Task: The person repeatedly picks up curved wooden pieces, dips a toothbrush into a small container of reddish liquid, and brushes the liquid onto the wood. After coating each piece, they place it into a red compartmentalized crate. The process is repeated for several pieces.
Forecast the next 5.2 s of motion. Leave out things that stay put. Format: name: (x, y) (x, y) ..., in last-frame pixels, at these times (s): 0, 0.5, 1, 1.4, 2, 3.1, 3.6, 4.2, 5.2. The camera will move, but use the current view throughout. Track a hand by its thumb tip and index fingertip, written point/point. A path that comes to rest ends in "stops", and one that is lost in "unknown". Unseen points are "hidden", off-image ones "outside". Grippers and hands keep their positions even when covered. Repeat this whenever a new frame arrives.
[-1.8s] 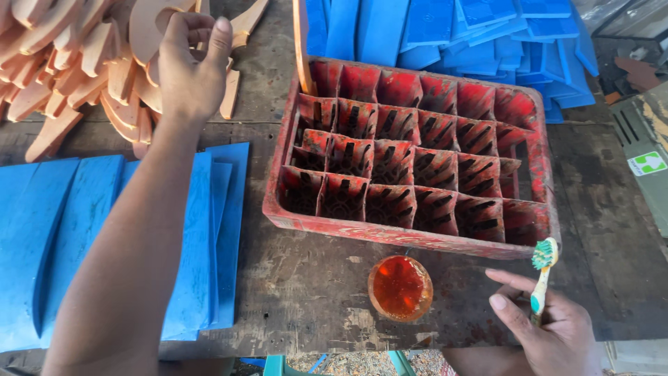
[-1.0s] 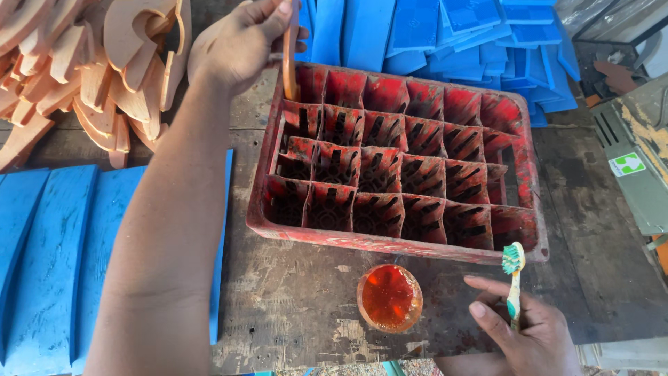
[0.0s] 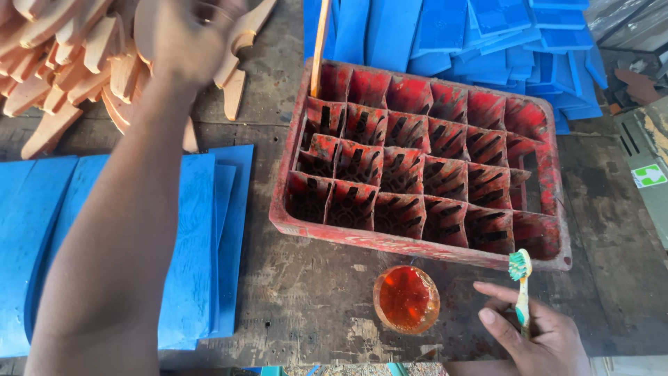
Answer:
green and white toothbrush: (523, 294) (521, 294) (521, 296) (521, 296) (515, 294) (647, 290) (641, 297) (641, 294) (607, 298)
curved notched wooden piece: (235, 37) (235, 37) (235, 37) (235, 37) (224, 46) outside outside outside outside
varnished curved wooden piece: (319, 47) (321, 54) (322, 62) stops
left hand: (263, 19)/(244, 5) (328, 51)/(318, 46) (308, 35)/(278, 19) (328, 78)/(299, 32) (251, 81)/(221, 67) (380, 375)/(377, 344) outside outside outside
right hand: (485, 313)/(484, 290) (486, 314)/(485, 292) (483, 314)/(483, 293) (484, 315)/(484, 293) (482, 316)/(482, 292) (602, 311)/(570, 264) (579, 282)/(578, 273) (586, 283)/(587, 276) (542, 292)/(546, 284)

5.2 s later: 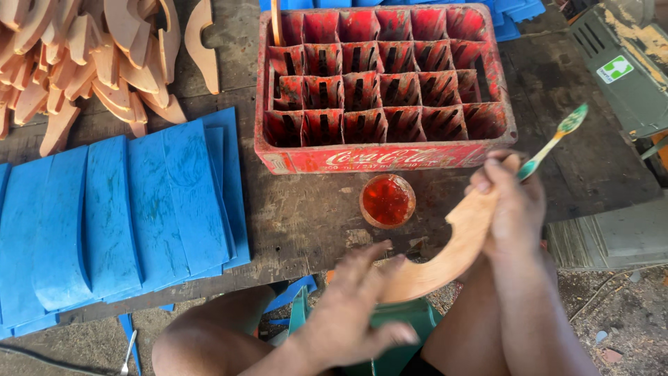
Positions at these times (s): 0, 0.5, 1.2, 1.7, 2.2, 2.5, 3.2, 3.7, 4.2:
green and white toothbrush: (546, 149) (418, 217) (398, 219) (396, 230) (419, 237) (473, 129) (336, 203) (389, 166) (383, 207)
curved notched wooden piece: (455, 256) (290, 233) (344, 296) (340, 295) (334, 303) (243, 225) (314, 192) (325, 196) (318, 198)
left hand: (404, 323)/(388, 273) (280, 318)/(293, 292) (321, 335)/(335, 333) (318, 335)/(333, 334) (307, 326)/(319, 321) (256, 274)/(258, 267) (326, 231)/(325, 226) (328, 247)/(327, 237) (322, 245)/(321, 234)
right hand: (496, 161)/(499, 155) (443, 234)/(448, 217) (421, 231)/(422, 224) (418, 249)/(414, 232) (449, 240)/(433, 247) (484, 173)/(477, 147) (371, 219)/(354, 190) (406, 185)/(399, 157) (417, 212)/(396, 194)

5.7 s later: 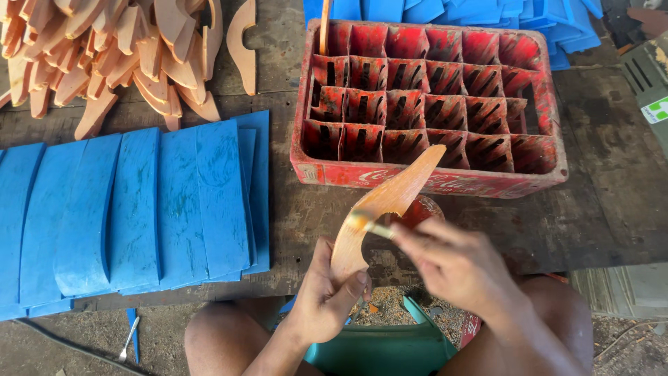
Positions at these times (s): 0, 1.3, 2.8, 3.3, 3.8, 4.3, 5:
green and white toothbrush: (384, 232) (404, 259) (491, 202) (427, 234) (511, 244) (421, 286) (417, 262)
curved notched wooden piece: (357, 221) (354, 217) (339, 214) (337, 234) (321, 236) (339, 261) (361, 324)
left hand: (362, 275)/(352, 259) (337, 282)/(342, 252) (299, 280)/(328, 255) (303, 300)/(295, 258) (301, 304)/(278, 261) (295, 313)/(272, 274) (311, 359)/(297, 317)
right hand: (417, 249)/(396, 225) (431, 266)/(400, 251) (506, 225)/(507, 204) (452, 252)/(449, 241) (521, 270)/(526, 244) (444, 299)/(439, 289) (441, 275)/(437, 265)

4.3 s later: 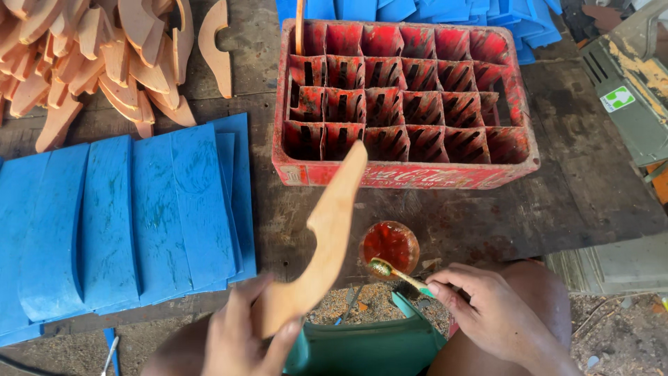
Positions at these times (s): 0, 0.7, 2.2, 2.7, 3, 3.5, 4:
green and white toothbrush: (409, 280) (404, 256) (427, 178) (459, 159) (467, 160) (428, 201) (415, 191)
curved notched wooden piece: (327, 261) (353, 322) (358, 223) (368, 223) stops
left hand: (285, 317)/(260, 279) (304, 362)/(288, 321) (327, 271)/(298, 225) (330, 271)/(306, 227) (332, 269)/(311, 229) (337, 269)/(314, 224) (337, 264)/(315, 221)
right hand: (432, 291)/(427, 281) (428, 267)/(423, 258) (439, 203)/(435, 181) (461, 196)/(463, 173) (475, 186)/(478, 166) (438, 218)/(436, 197) (426, 221)/(424, 197)

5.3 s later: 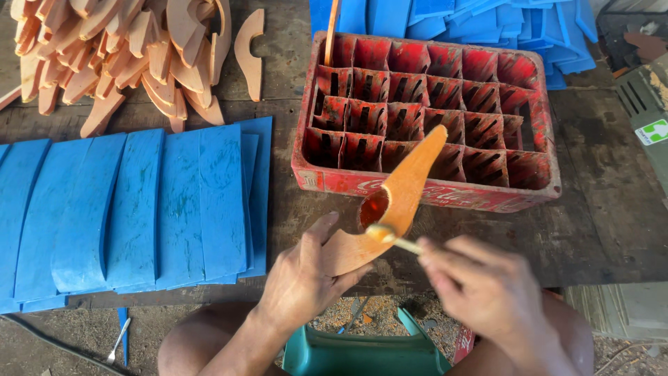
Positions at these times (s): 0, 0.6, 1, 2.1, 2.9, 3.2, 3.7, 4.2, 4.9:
green and white toothbrush: (407, 245) (426, 241) (408, 253) (376, 290) (430, 232) (396, 215) (414, 225) (395, 246) (413, 235)
curved notched wooden piece: (392, 225) (393, 220) (399, 222) (389, 272) (301, 223) (339, 294) (362, 306) (364, 305) (310, 267)
left hand: (366, 270)/(325, 214) (373, 269)/(327, 207) (375, 277)/(331, 210) (356, 302)/(347, 233) (335, 272)/(337, 245) (356, 335)/(361, 319) (367, 349)/(374, 341) (371, 339)/(375, 332) (311, 320)/(340, 298)
right hand: (422, 263)/(414, 244) (436, 265)/(427, 246) (431, 271)/(422, 252) (401, 297)/(415, 277) (442, 255)/(458, 236) (419, 241)/(419, 226) (427, 240)/(434, 229) (415, 266)/(415, 255) (435, 257)/(427, 237)

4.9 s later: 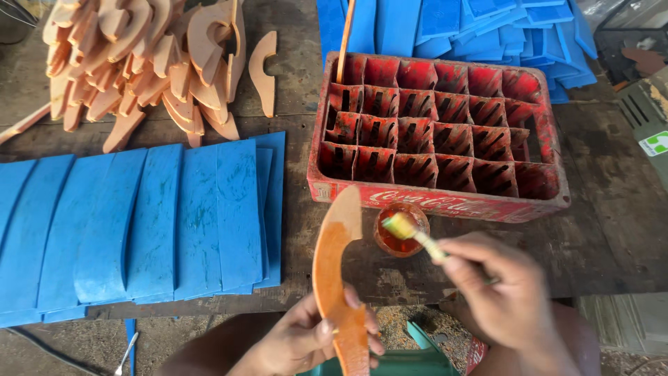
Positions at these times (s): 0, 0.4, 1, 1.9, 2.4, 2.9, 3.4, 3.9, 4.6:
green and white toothbrush: (428, 244) (428, 223) (411, 255) (447, 267) (413, 255) (399, 280) (416, 245) (459, 207) (429, 262)
curved notched wooden piece: (328, 277) (370, 281) (368, 289) (361, 282) (370, 289) (367, 289) (363, 280) (368, 285) (370, 270)
left hand: (330, 328)/(358, 308) (368, 343)/(390, 320) (373, 352)/(390, 328) (360, 345)/(383, 327) (371, 354)/(391, 331) (368, 351)/(390, 327) (364, 343)/(387, 321) (377, 351)/(389, 324) (340, 287)/(351, 255)
right hand: (451, 267)/(442, 246) (439, 251)/(432, 227) (441, 267)/(432, 242) (467, 280)/(453, 263) (445, 271)/(435, 246) (433, 296)/(416, 275) (447, 267)/(437, 240) (471, 237)/(471, 210) (456, 274)/(446, 256)

